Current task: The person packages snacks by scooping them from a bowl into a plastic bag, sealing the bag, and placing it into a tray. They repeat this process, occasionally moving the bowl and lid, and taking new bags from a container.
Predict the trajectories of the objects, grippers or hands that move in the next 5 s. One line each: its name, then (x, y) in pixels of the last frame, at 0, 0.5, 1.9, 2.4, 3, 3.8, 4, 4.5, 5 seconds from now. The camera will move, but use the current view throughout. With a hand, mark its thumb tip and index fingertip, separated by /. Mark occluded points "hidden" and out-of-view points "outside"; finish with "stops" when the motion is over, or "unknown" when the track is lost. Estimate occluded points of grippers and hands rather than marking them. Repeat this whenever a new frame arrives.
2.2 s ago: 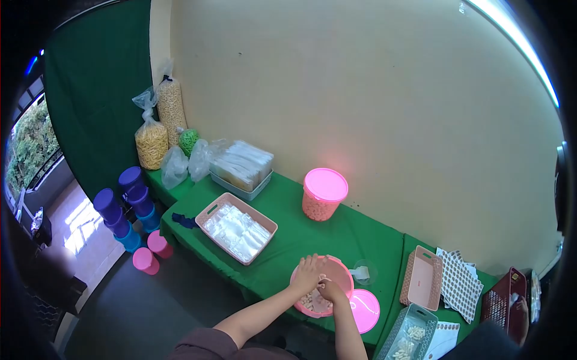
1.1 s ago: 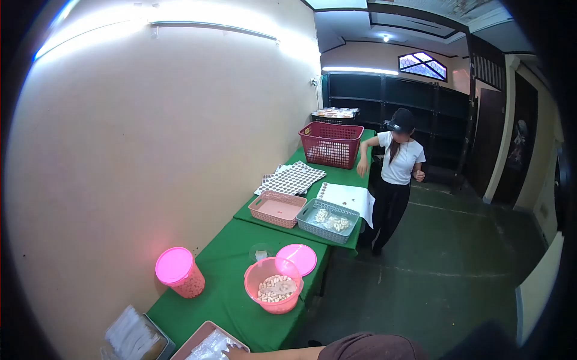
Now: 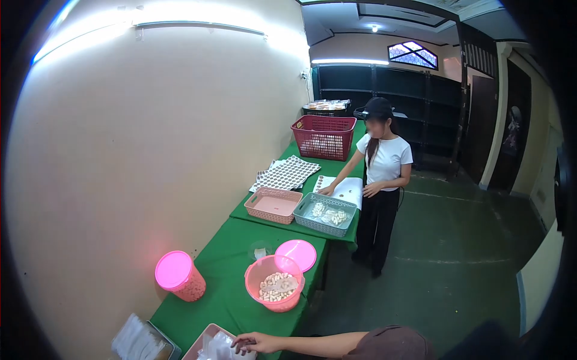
small clear zip bag: (225, 346) (236, 316) (251, 266) (252, 265) (249, 262) (243, 275) (241, 267) (231, 300) (225, 303)
left hand: outside/(219, 353) (228, 319)/(222, 319) (284, 267)/(261, 252) (273, 268)/(247, 252) (255, 269)/(237, 263) (241, 273)/(222, 272) (242, 259)/(222, 257) (229, 303)/(205, 304) (224, 301)/(197, 309)
right hand: (244, 347)/(233, 343) (260, 272)/(254, 271) (269, 270)/(249, 257) (254, 261)/(240, 253) (252, 247)/(237, 237) (261, 281)/(248, 276) (258, 275)/(244, 268) (269, 262)/(258, 255) (267, 250)/(258, 245)

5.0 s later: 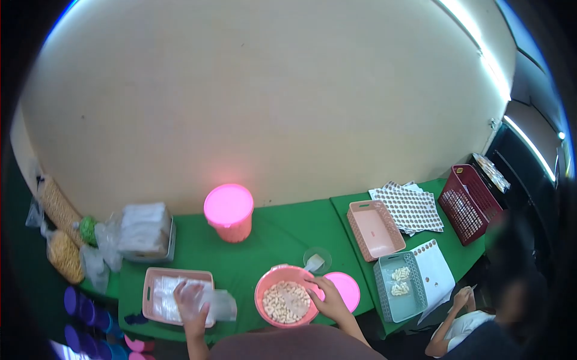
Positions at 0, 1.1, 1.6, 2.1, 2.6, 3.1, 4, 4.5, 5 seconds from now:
clear plastic scoop: (292, 299) hidden (293, 301) (294, 301) (279, 299) (287, 306) (276, 304) (284, 284) (283, 288)
small clear zip bag: (213, 303) (248, 304) (237, 297) (233, 299) (232, 298) (235, 302) (230, 299) (230, 294) (247, 294)
left hand: (212, 304)/(187, 281) (272, 317)/(272, 294) (249, 296)/(236, 288) (244, 298)/(233, 290) (241, 297)/(230, 289) (243, 303)/(232, 293) (240, 304)/(228, 292) (256, 296)/(248, 278) (275, 299)/(263, 277)
right hand: (308, 293)/(308, 280) (270, 315)/(269, 303) (293, 291)/(288, 283) (290, 295)/(290, 296) (283, 293)/(282, 287) (290, 300)/(284, 295) (286, 298)/(278, 292) (296, 283)/(286, 268) (288, 286)/(283, 266)

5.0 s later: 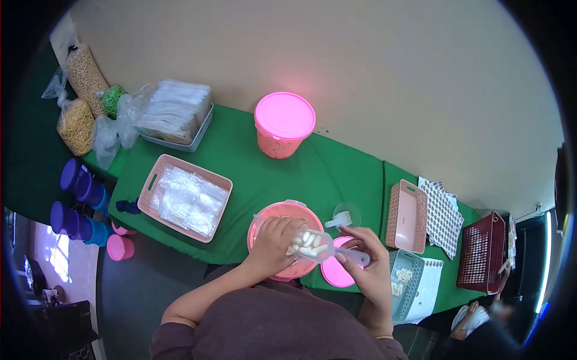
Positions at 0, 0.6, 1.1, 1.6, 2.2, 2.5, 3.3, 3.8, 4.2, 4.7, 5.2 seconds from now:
clear plastic scoop: (323, 248) (315, 240) (292, 241) (283, 244) (286, 235) (299, 235) (319, 247) (310, 239) hidden hidden hidden
small clear zip bag: (275, 234) (289, 240) (204, 223) (218, 229) (230, 229) (244, 232) (278, 245) (263, 223) (301, 251) (303, 258) (303, 240)
left hand: (302, 253)/(304, 224) (301, 249)/(300, 221) (223, 222)/(206, 202) (237, 231)/(222, 210) (245, 234)/(235, 213) (258, 241)/(249, 216) (288, 261)/(292, 229) (275, 232)/(274, 212) (288, 232)/(296, 225) (292, 238)/(306, 243) (295, 243)/(302, 229)
right hand: (338, 255)/(344, 228) (327, 245)/(327, 228) (299, 235)/(296, 230) (286, 246)/(281, 243) (302, 226)/(296, 223) (325, 228)/(317, 223) (342, 248)/(347, 239) (328, 239)/(327, 235) (318, 243)/(317, 235) (312, 248)/(311, 240) (320, 243)/(317, 237)

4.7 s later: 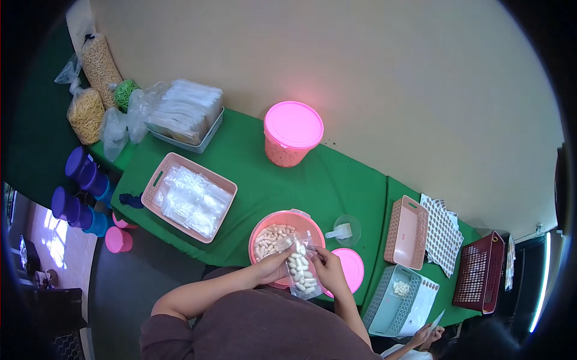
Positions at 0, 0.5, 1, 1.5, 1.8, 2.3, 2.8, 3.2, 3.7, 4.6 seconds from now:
small clear zip bag: (301, 265) (303, 247) (297, 261) (295, 275) (369, 247) (398, 283) (397, 291) stops
small clear zip bag: hidden hidden hidden hidden hidden hidden (243, 193) (292, 249) (295, 243) (280, 259)
left hand: (292, 245)/(306, 251) (295, 249)/(303, 237) (299, 259)/(301, 248) (296, 254)/(303, 251) (254, 222)/(256, 211) (209, 228)/(195, 206) (228, 216)/(224, 215) (294, 264)/(294, 233) (285, 248)/(280, 245) (296, 268)/(298, 247)
right hand: (311, 257)/(310, 248) (319, 252)/(317, 246) (316, 256)/(314, 253) (314, 258)/(309, 252) (395, 251)/(392, 245) (399, 277)/(412, 276) (366, 240)/(371, 229) (309, 258)/(305, 251) (323, 247)/(319, 254) (300, 262)/(303, 259)

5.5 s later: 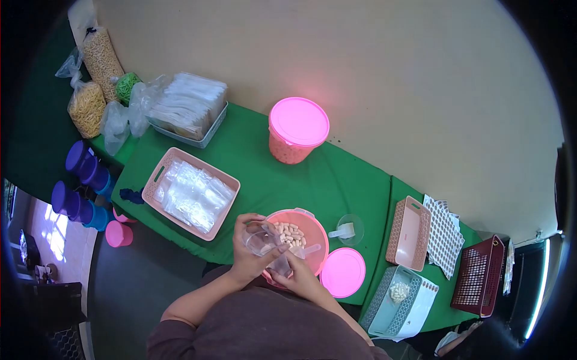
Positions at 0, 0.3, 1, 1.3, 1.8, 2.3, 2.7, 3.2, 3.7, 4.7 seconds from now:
clear plastic scoop: (305, 251) (297, 252) (278, 249) (276, 253) (299, 250) (309, 261) (312, 261) (284, 249) (282, 258) (307, 250)
small clear zip bag: (267, 247) (203, 213) (211, 229) (215, 230) (251, 233) (246, 245) (247, 246) (236, 245) (235, 246) (248, 245)
left hand: (285, 248)/(261, 216) (208, 199)/(173, 183) (229, 222)/(203, 204) (234, 225)/(212, 206) (262, 238)/(256, 212) (289, 265)/(308, 239) (289, 264)/(308, 240) (276, 249)/(280, 221) (272, 249)/(276, 218) (290, 260)/(283, 228)
right hand: (271, 274)/(274, 253) (291, 258)/(292, 248) (285, 251)/(279, 244) (286, 252)/(282, 247) (314, 250)/(309, 239) (321, 261)/(324, 239) (324, 262)/(331, 237) (301, 250)/(297, 243) (293, 257)/(288, 249) (322, 262)/(324, 249)

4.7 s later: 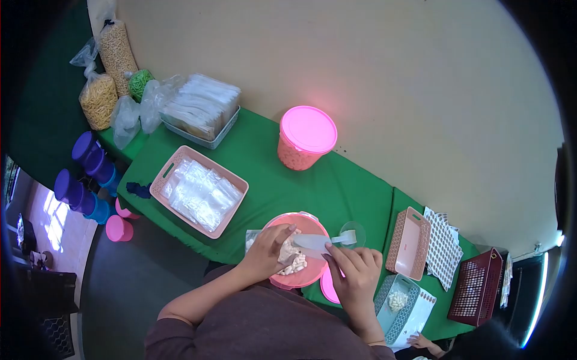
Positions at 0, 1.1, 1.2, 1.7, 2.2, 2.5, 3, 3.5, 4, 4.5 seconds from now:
clear plastic scoop: (316, 245) (283, 263) (284, 262) (317, 246) (312, 252) (319, 240) (310, 251) (307, 250) stops
small clear zip bag: (257, 241) (267, 239) (268, 239) (245, 237) (249, 241) (264, 237) (273, 240) (283, 257) (395, 241) (397, 287)
left hand: (297, 259)/(293, 225) (278, 240)/(264, 217) (278, 241)/(267, 217) (276, 246)/(291, 223) (283, 253)/(304, 230) (282, 245)/(284, 221) (266, 218)/(268, 202) (290, 238)/(290, 234) (235, 206)/(233, 194) (215, 211)/(208, 198)
right hand: (330, 258)/(332, 244) (289, 256)/(292, 255) (290, 255)/(295, 254) (331, 250)/(335, 248) (324, 253)/(330, 249) (336, 245)/(340, 243) (319, 252)/(318, 248) (298, 244)/(295, 239) (420, 252)/(417, 246) (406, 276)/(414, 276)

